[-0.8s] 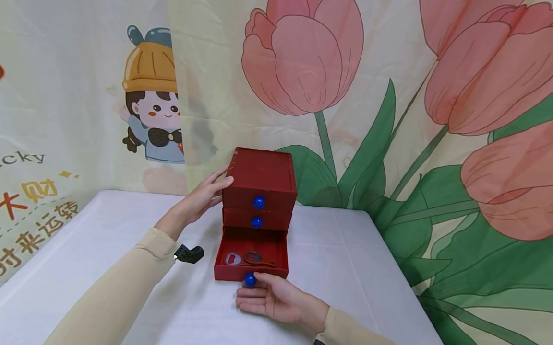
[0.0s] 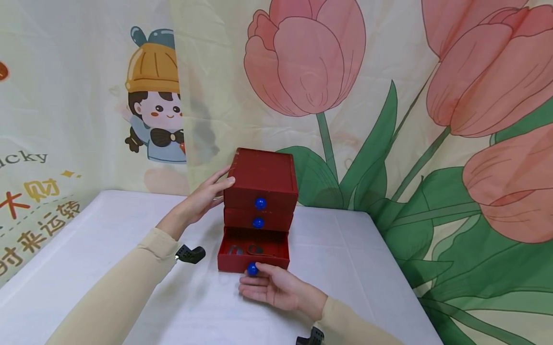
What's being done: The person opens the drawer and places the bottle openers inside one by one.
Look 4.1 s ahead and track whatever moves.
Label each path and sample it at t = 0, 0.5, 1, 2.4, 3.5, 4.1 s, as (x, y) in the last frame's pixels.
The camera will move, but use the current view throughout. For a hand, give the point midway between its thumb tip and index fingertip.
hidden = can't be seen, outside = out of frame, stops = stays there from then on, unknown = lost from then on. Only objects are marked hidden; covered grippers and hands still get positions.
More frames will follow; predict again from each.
red drawer with blue knob: (253, 258) (255, 251) (255, 246) (256, 236) stops
right hand: (248, 270) (250, 261) (251, 253) (251, 241) (252, 239) (262, 241)

